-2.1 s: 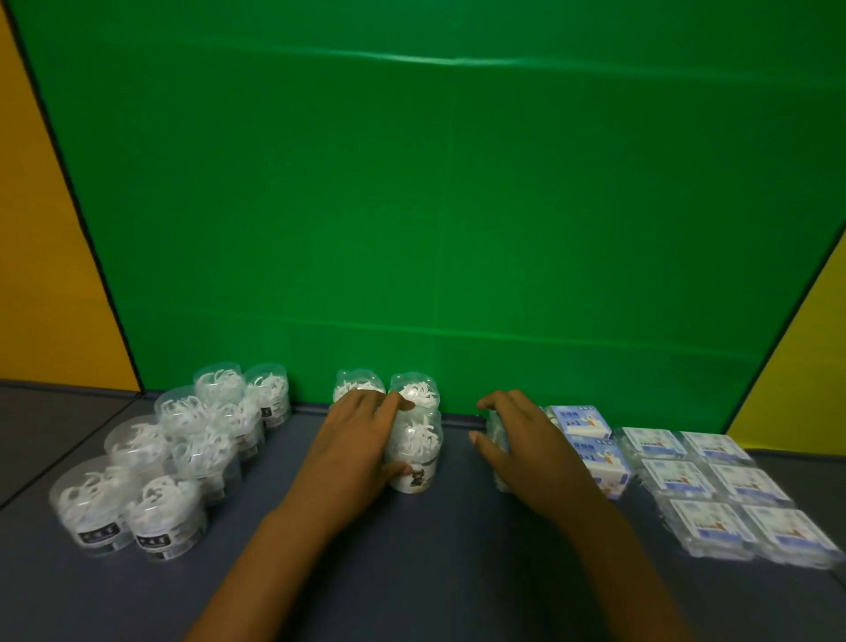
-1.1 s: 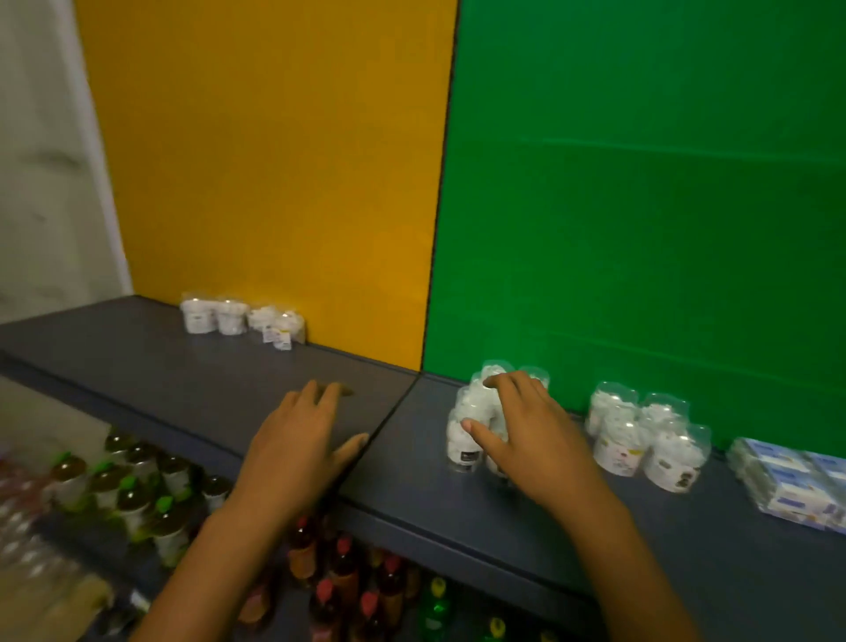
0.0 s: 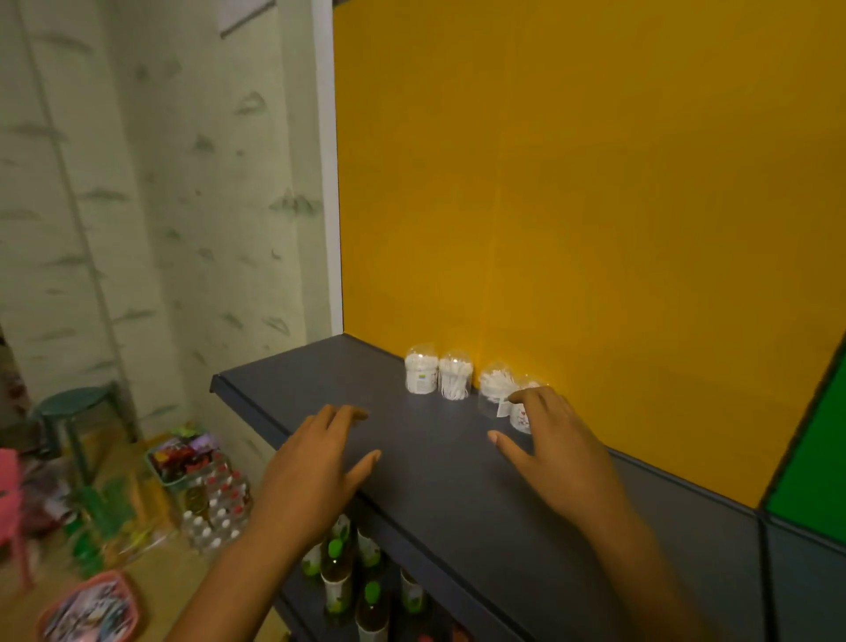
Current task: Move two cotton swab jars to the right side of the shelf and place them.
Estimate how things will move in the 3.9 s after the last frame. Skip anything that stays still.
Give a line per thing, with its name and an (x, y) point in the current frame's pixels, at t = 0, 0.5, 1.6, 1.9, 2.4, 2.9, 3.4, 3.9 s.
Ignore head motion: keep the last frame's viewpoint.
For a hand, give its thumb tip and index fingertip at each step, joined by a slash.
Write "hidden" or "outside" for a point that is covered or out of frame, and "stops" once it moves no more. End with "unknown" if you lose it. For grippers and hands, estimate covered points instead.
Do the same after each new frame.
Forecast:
clear cotton swab jar with bear label: (496, 390) (496, 390) (493, 382) (479, 359) (470, 359) (472, 365) (514, 417) outside
clear cotton swab jar with yellow-trimmed label: (524, 409) (524, 409) (524, 409) (524, 409) (529, 406) (551, 411) (696, 497) hidden
left hand: (382, 449)/(369, 410) (447, 407)/(443, 375) (502, 390)/(495, 350) (482, 356)/(476, 319) (477, 349)/(465, 318) (472, 354)/(469, 325) (517, 418)/(516, 364) outside
right hand: (490, 428)/(508, 398) (519, 416)/(537, 391) (529, 378)/(551, 367) (530, 384)/(549, 366) (510, 406)/(530, 368) (529, 411)/(565, 372) (658, 507)/(734, 464) unknown

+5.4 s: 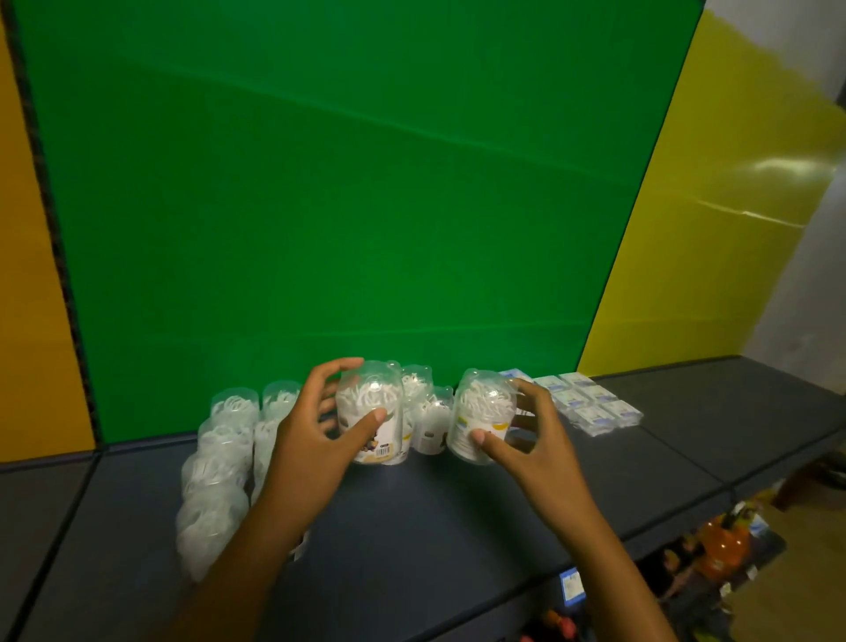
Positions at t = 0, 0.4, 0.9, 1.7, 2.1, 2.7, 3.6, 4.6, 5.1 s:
clear cotton swab jar with bear label: (371, 413) (396, 424) (411, 459) (403, 464) stops
clear cotton swab jar with yellow-trimmed label: (481, 416) (477, 407) (482, 428) (474, 436) (462, 448) hidden hidden hidden hidden
left hand: (384, 412)/(362, 361) (422, 420)/(397, 378) (441, 465)/(415, 428) (404, 459)/(379, 421) (392, 485)/(375, 448) (263, 537)/(235, 481) unknown
right hand: (474, 432)/(507, 380) (473, 423)/(488, 374) (478, 445)/(489, 394) (469, 451)/(476, 400) (457, 470)/(465, 417) (396, 456)/(401, 396) unknown

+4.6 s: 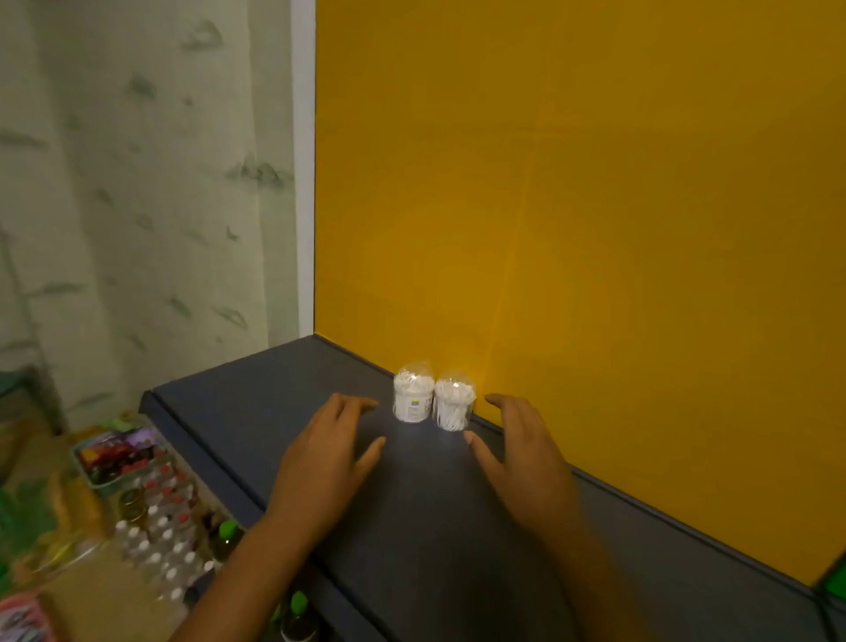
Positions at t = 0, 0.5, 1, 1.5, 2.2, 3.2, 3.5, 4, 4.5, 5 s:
clear cotton swab jar with colorful cartoon label: (412, 393) (412, 393) (414, 391) (402, 367) (397, 371) (549, 533) outside hidden hidden hidden
clear cotton swab jar with bear label: (453, 402) (453, 402) (453, 402) (453, 398) (462, 410) outside hidden hidden hidden hidden
left hand: (384, 437)/(376, 401) (402, 390)/(392, 352) (420, 401)/(410, 357) (396, 367)/(389, 332) (400, 374)/(387, 334) (544, 556)/(544, 450) outside unknown
right hand: (466, 430)/(486, 392) (448, 396)/(468, 368) (455, 385)/(474, 367) (444, 393)/(458, 356) (434, 415)/(460, 375) outside unknown

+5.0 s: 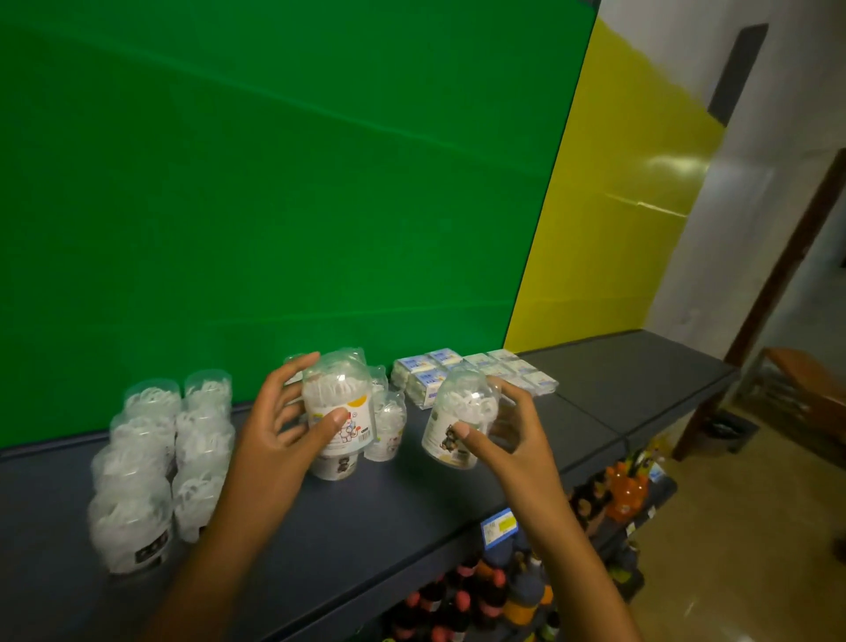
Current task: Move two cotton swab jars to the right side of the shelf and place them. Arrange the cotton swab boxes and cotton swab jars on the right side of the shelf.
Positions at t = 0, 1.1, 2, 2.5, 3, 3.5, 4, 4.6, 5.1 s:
clear cotton swab jar with colorful cartoon label: (338, 404) (354, 477) (338, 485) stops
clear cotton swab jar with bear label: (460, 418) (436, 428) (402, 456) stops
left hand: (341, 416)/(320, 359) (386, 487)/(361, 443) (314, 479)/(296, 446) (363, 458)/(341, 424) (554, 433)/(524, 402) (602, 422)/(576, 393) (552, 379)/(528, 353) (539, 388)/(494, 353) (535, 388)/(490, 352)
right hand: (458, 427)/(486, 382) (450, 443)/(458, 392) (417, 475)/(406, 418) (459, 434)/(454, 385) (606, 417)/(591, 378) (643, 412)/(628, 377) (586, 374)/(579, 344) (549, 392)/(527, 350) (548, 388)/(518, 352)

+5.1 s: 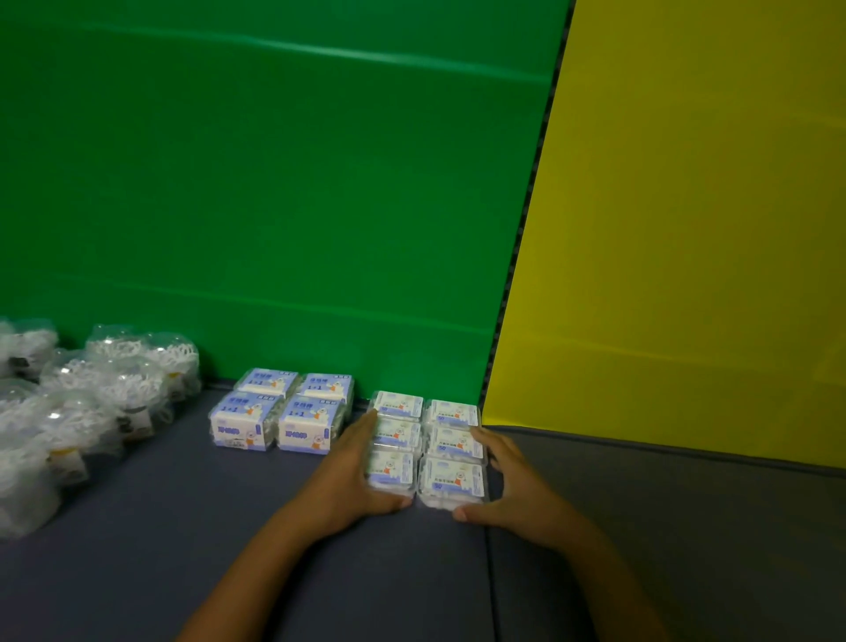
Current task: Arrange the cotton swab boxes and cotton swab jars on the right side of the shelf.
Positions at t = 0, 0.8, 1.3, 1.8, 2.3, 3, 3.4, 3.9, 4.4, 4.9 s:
clear cotton swab jar with colorful cartoon label: (20, 490) (20, 490) (20, 490) (20, 490) (20, 490) (20, 490) (20, 490) (20, 490) (20, 490) outside
group of blue and white cotton swab boxes: (282, 410) (282, 410) (282, 410) (282, 410) (281, 408) (273, 401) (269, 401) (260, 399) (252, 401) (252, 401)
left hand: (414, 500)/(377, 403) (396, 500)/(354, 413) (380, 489)/(364, 429) (247, 433)/(235, 381) (243, 431)/(230, 360) (236, 423)/(233, 362) (230, 424)/(228, 366) (230, 428)/(224, 367) (129, 467)/(141, 412) outside
right hand: (447, 515)/(469, 424) (453, 520)/(471, 431) (455, 516)/(471, 438) (377, 447)/(402, 382) (294, 441)/(323, 375) (301, 437)/(322, 381) (300, 437)/(321, 382) (290, 427)/(319, 376) (252, 440)/(297, 380) (28, 501)/(107, 414)

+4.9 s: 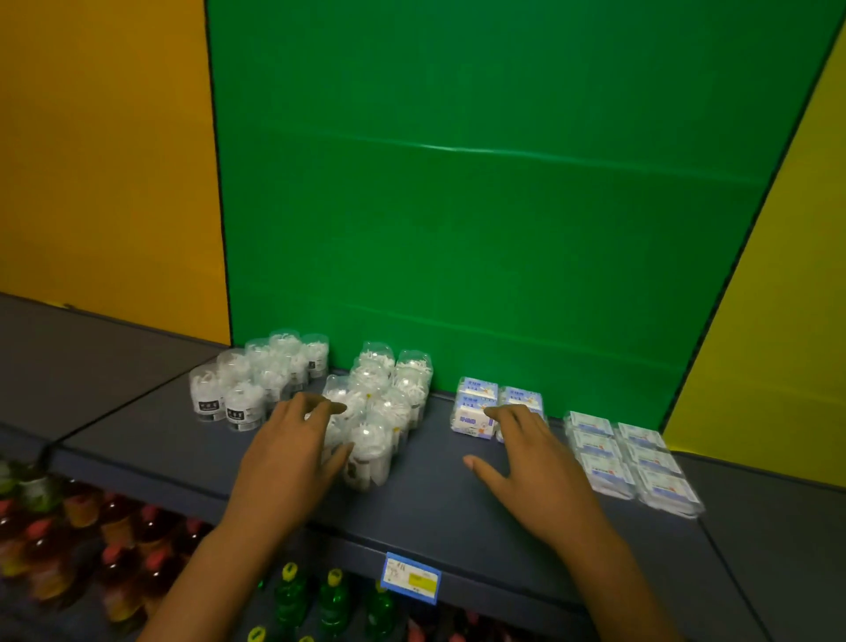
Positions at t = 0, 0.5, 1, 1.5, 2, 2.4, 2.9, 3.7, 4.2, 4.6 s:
left hand: (346, 453)/(341, 414) (296, 444)/(307, 399) (306, 442)/(310, 401) (305, 395)/(306, 375) (335, 387)/(338, 369) (346, 361)/(351, 348) (357, 369)/(360, 353) (374, 359)/(374, 340) (365, 345)/(366, 333) (360, 366)/(362, 354)
right hand: (466, 450)/(484, 403) (352, 447)/(363, 403) (357, 451)/(359, 412) (370, 407)/(381, 384) (385, 399)/(387, 381) (414, 380)/(416, 355) (405, 385)/(408, 366) (423, 364)/(416, 346) (419, 354)/(419, 340) (406, 381)/(403, 362)

